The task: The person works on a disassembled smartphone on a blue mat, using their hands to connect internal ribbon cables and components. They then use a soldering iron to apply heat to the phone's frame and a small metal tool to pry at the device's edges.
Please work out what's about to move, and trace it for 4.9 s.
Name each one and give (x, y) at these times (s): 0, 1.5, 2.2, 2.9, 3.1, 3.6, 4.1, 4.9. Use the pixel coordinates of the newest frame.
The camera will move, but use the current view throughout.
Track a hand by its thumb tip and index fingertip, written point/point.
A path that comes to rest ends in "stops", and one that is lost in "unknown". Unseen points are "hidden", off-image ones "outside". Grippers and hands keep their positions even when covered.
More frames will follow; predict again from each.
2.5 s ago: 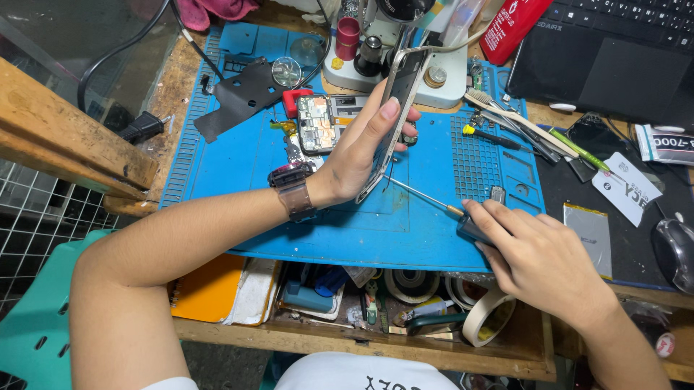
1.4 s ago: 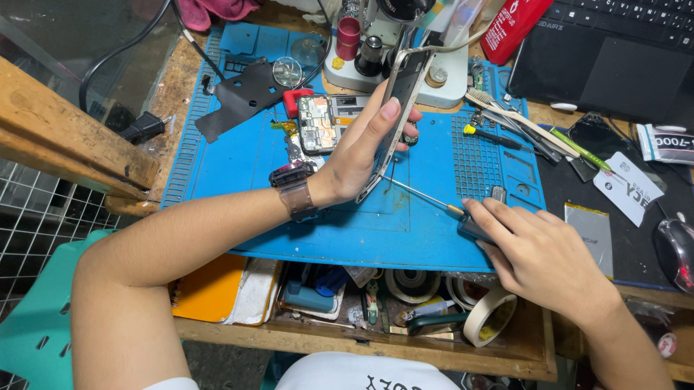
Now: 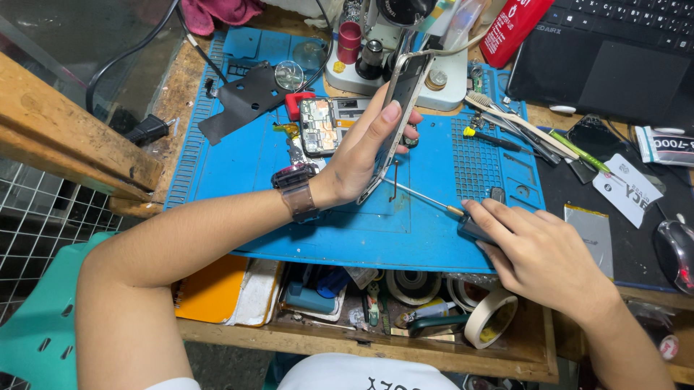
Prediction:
left hand: (390, 107)/(412, 82) (391, 109)/(414, 83) (394, 113)/(419, 87) (400, 125)/(419, 82) stops

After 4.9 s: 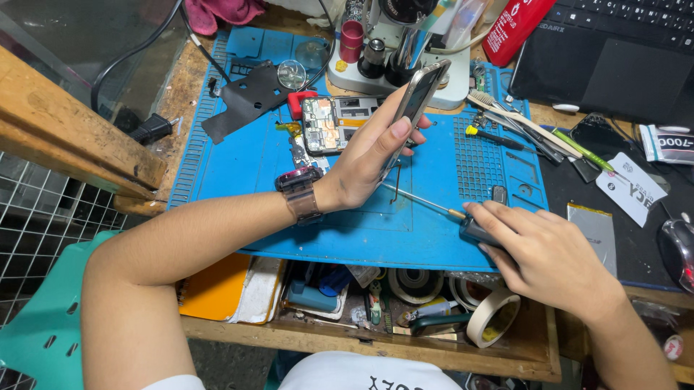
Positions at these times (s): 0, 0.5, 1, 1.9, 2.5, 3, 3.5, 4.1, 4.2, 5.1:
gold phone back housing: (409, 124) (407, 124) (405, 124) (407, 140) (411, 144) (414, 148) (410, 142) (414, 145) (416, 144) (418, 141)
black soldering-iron-style tool: (477, 230) (477, 229) (476, 230) (506, 160) (525, 149) stops
left hand: (401, 123)/(422, 81) (399, 122)/(419, 81) (398, 121)/(417, 80) (412, 182)/(431, 93) (412, 194)/(433, 103) (422, 202)/(436, 108) (416, 193)/(429, 104) (419, 198)/(432, 109) stops
right hand: (489, 250)/(471, 205) (487, 249)/(470, 204) (487, 247)/(470, 203) (485, 178)/(478, 148) (428, 185)/(428, 176) (430, 191)/(430, 182) (441, 177)/(447, 174) (422, 178)/(422, 170) (421, 180)/(420, 172) (425, 197)/(422, 181)

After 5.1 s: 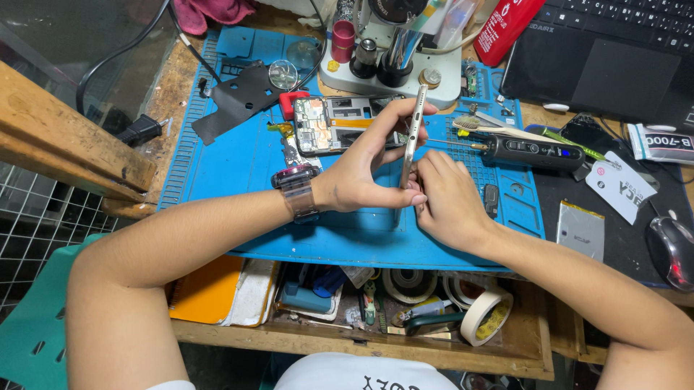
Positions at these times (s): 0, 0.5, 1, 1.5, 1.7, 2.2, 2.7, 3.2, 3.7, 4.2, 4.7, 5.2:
gold phone back housing: (413, 143) (410, 148) (408, 149) (403, 167) (405, 183) (413, 212) (414, 223) (407, 215) (396, 200) (396, 200) (394, 203) (399, 215)
left hand: (416, 202)/(428, 112) (417, 203)/(430, 110) (418, 201)/(427, 110) (412, 214)/(425, 134) (413, 219)/(428, 141) (410, 240)/(441, 179) (402, 251)/(442, 224) (409, 239)/(433, 192) (409, 227)/(415, 166) (407, 224)/(415, 166) (407, 226)/(415, 175) (411, 232)/(419, 194)
right hand: (419, 198)/(417, 182) (418, 201)/(415, 192) (422, 206)/(423, 198) (434, 195)/(433, 196) (433, 193)/(433, 194) (438, 191)/(431, 189) (437, 195)/(431, 197) (440, 188)/(436, 174) (426, 191)/(425, 176) stops

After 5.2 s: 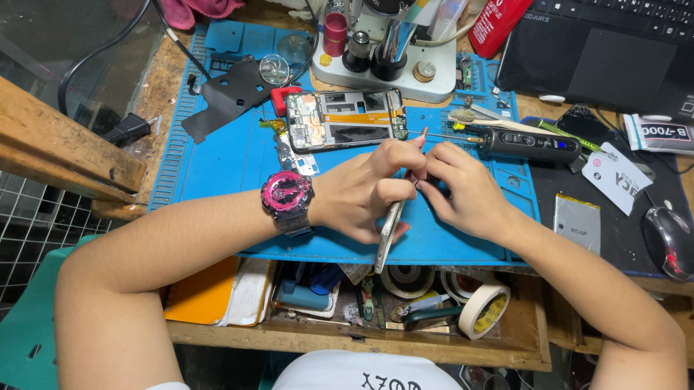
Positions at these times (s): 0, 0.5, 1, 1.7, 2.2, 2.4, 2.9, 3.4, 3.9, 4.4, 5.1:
gold phone back housing: (395, 211) (393, 205) (410, 223) (406, 236) (400, 203) (399, 202) (395, 196) (394, 198) (392, 203) (392, 206) (393, 209)
left hand: (407, 228)/(414, 190) (408, 227)/(414, 181) (415, 247)/(422, 249) (412, 264)/(420, 222) (417, 236)/(405, 183) (416, 233)/(407, 184) (414, 233)/(397, 161) (415, 243)/(397, 168) (414, 246)/(394, 182) (415, 244)/(394, 191) (414, 243)/(394, 210)
right hand: (423, 187)/(421, 176) (419, 188)/(419, 178) (423, 200)/(421, 183) (431, 213)/(432, 197) (428, 192)/(428, 182) (427, 191)/(427, 181) (419, 191)/(420, 179) (424, 186)/(423, 174) (424, 183)/(425, 172) (429, 182)/(434, 170) (433, 179)/(439, 170)

